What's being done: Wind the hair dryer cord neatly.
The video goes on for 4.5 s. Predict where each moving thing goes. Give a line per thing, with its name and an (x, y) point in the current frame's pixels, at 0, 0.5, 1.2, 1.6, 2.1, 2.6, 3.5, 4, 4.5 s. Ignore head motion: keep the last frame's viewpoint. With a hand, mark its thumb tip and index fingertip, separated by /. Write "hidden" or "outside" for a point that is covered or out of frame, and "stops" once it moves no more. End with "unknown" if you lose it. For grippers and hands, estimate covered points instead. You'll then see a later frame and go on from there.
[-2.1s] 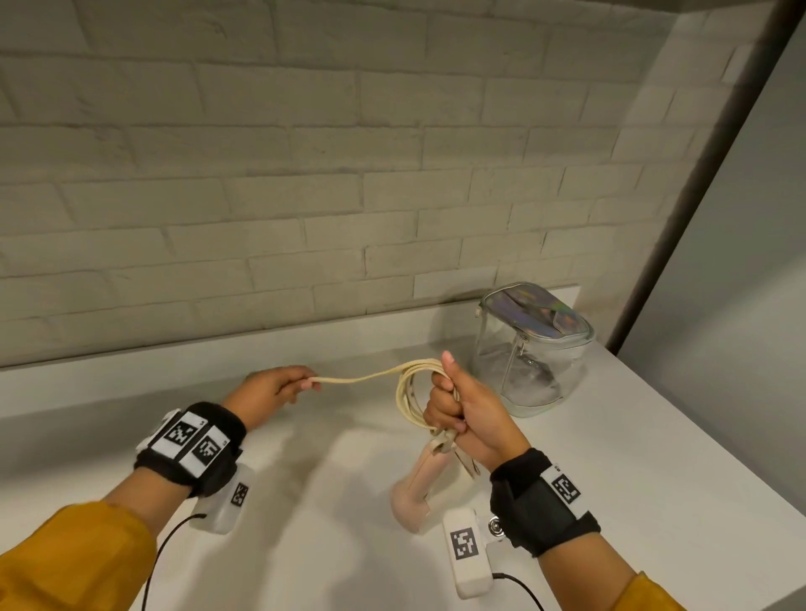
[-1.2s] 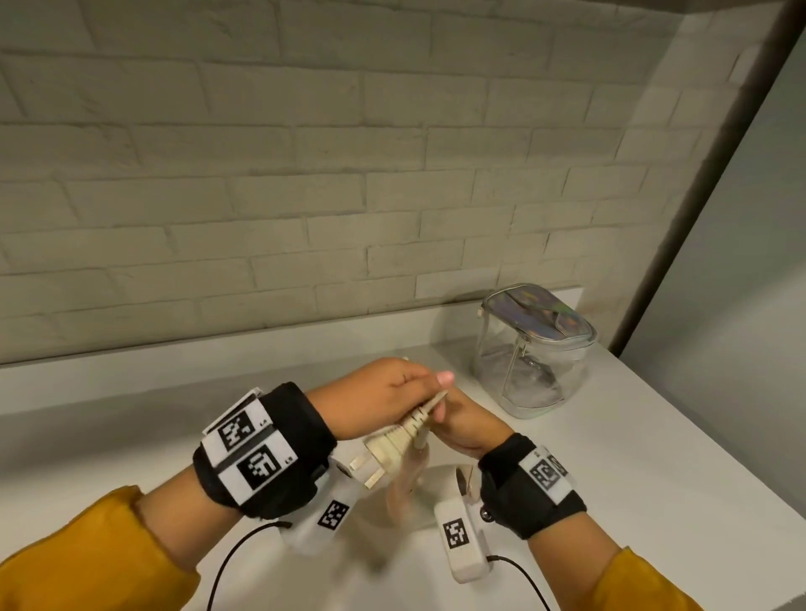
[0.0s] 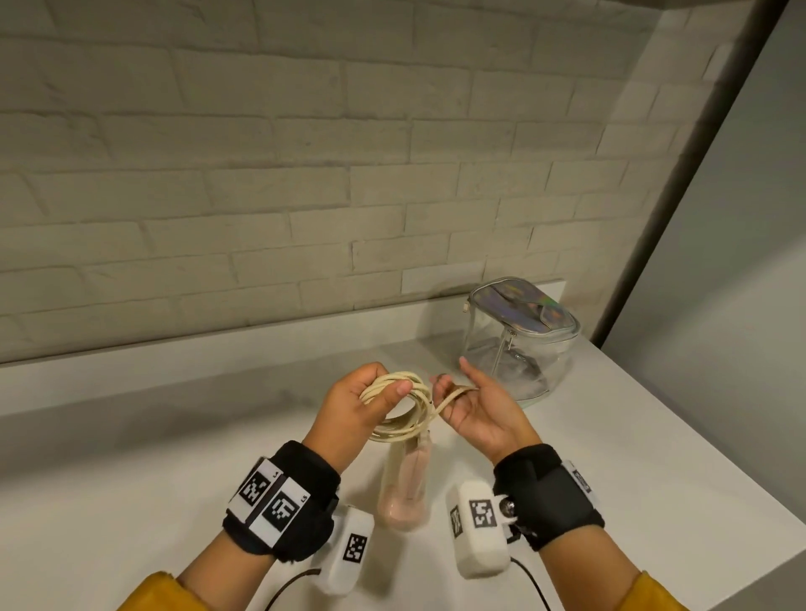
pink hair dryer with cream cord: (408, 472) (407, 474) (398, 475) (402, 475) (398, 476) (392, 475) (387, 470) (386, 473) (381, 476)
left hand: (411, 381)/(390, 399) (399, 377)/(389, 394) (375, 349)/(385, 369) (390, 341)/(397, 370) (380, 355)/(387, 376) (411, 363)/(410, 375) (372, 346)/(393, 360) (367, 352)/(387, 366) (369, 344)/(380, 373)
right hand: (457, 357)/(437, 368) (438, 365)/(421, 356) (402, 407)/(387, 359) (392, 396)/(381, 346) (456, 313)/(433, 305) (422, 332)/(407, 331) (382, 406)/(401, 355) (378, 377)/(376, 351) (448, 362)/(416, 335)

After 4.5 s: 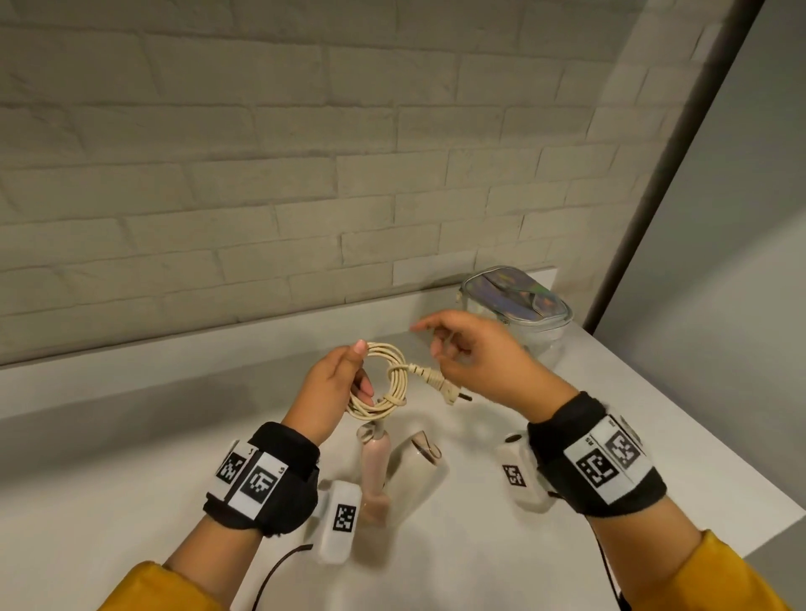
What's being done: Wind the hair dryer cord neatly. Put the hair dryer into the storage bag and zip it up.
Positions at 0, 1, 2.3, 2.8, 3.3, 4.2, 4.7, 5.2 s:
pink hair dryer with cream cord: (377, 470) hidden (533, 513) (533, 513) (533, 513) (580, 516) (509, 482) (516, 504)
clear storage bag with holographic lid: (515, 315) (515, 315) hidden hidden hidden (396, 439) stops

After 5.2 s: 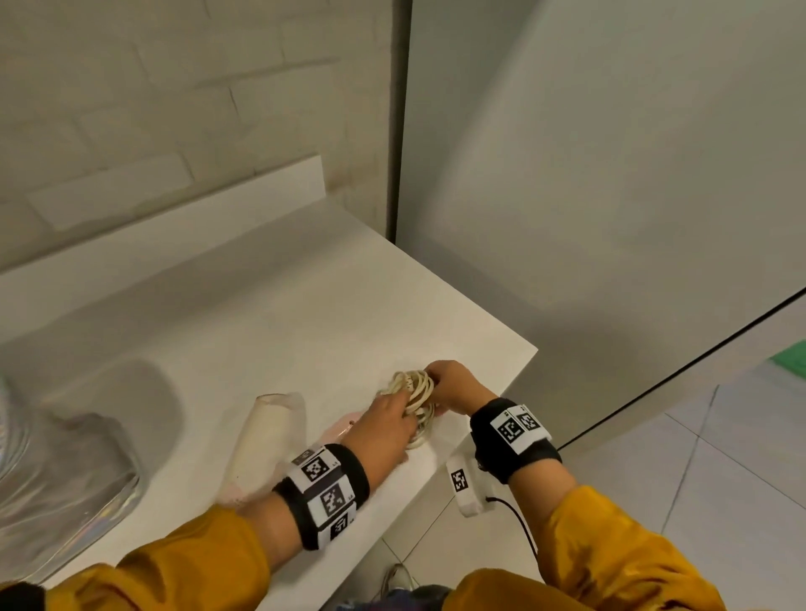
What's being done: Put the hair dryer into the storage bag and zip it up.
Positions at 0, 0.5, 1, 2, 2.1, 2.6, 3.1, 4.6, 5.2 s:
pink hair dryer with cream cord: (283, 451) (281, 448) (264, 427) (322, 426) (325, 429) (300, 432) (239, 444) (84, 545) (84, 530)
clear storage bag with holographic lid: (53, 479) (53, 479) (53, 479) (53, 479) (53, 479) (53, 479) (53, 479) (53, 479) outside
left hand: (406, 446)/(410, 414) (401, 428)/(408, 407) (385, 375)/(381, 364) (366, 384)/(368, 371) (367, 392)/(353, 384) (332, 324)/(335, 334) (239, 312)/(248, 331) outside/(12, 408) outside
right hand: (418, 395)/(422, 393) (412, 392)/(419, 393) (399, 353)/(405, 348) (438, 319)/(438, 323) (443, 313)/(444, 317) (344, 298)/(340, 281) (275, 306)/(261, 332) outside (6, 374)/(12, 362)

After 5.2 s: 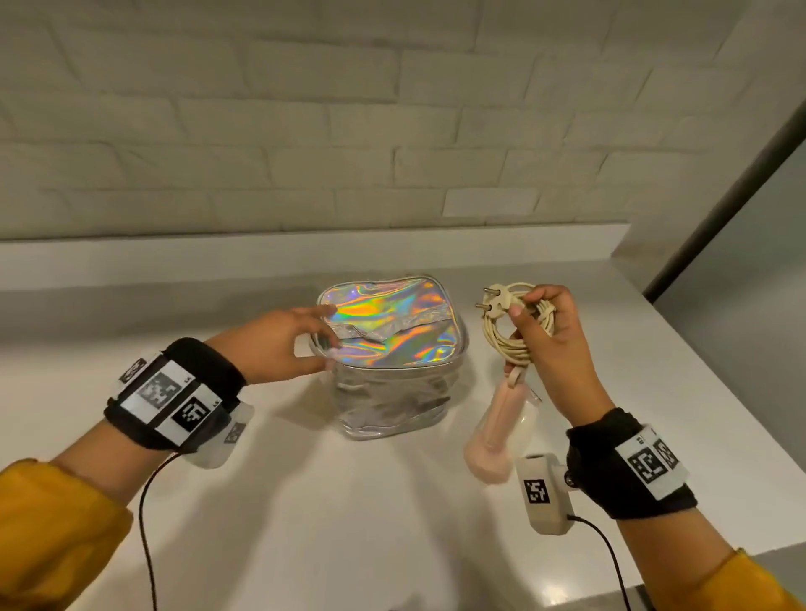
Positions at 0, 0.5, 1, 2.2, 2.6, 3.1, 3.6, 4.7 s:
pink hair dryer with cream cord: (501, 425) (498, 419) (494, 420) (404, 323) (395, 373) (408, 371) (408, 371) hidden
clear storage bag with holographic lid: (392, 355) (393, 356) (418, 358) (406, 366) (403, 365) (415, 365) (418, 373) (434, 371)
left hand: (339, 366)/(342, 353) (326, 359)/(379, 331) (355, 327)/(394, 308) (352, 256)/(361, 256) (356, 253)/(363, 258) (368, 281)/(382, 270) (359, 306)/(378, 298) (383, 411)/(371, 422)
right hand: (515, 306)/(528, 302) (493, 361)/(531, 308) (494, 383)/(535, 319) (428, 289)/(492, 211) (397, 345)/(436, 306) (506, 316)/(497, 328) (452, 300)/(446, 285) (455, 293)/(473, 309)

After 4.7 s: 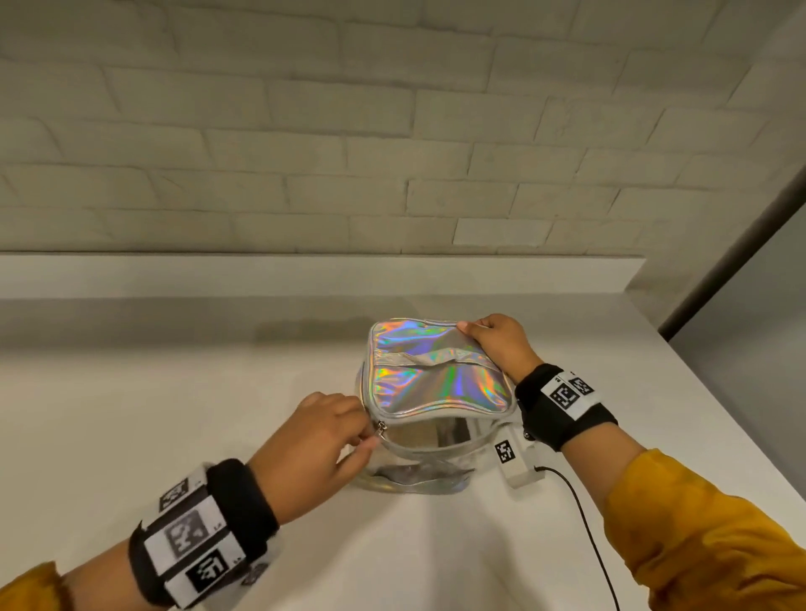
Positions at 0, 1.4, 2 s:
clear storage bag with holographic lid: (432, 401) (425, 392) (534, 400)
left hand: (377, 439)/(365, 449) (428, 334)/(415, 317) (481, 373)/(500, 362)
right hand: (459, 322)/(476, 339) (496, 395)/(491, 403) (528, 462)/(512, 395)

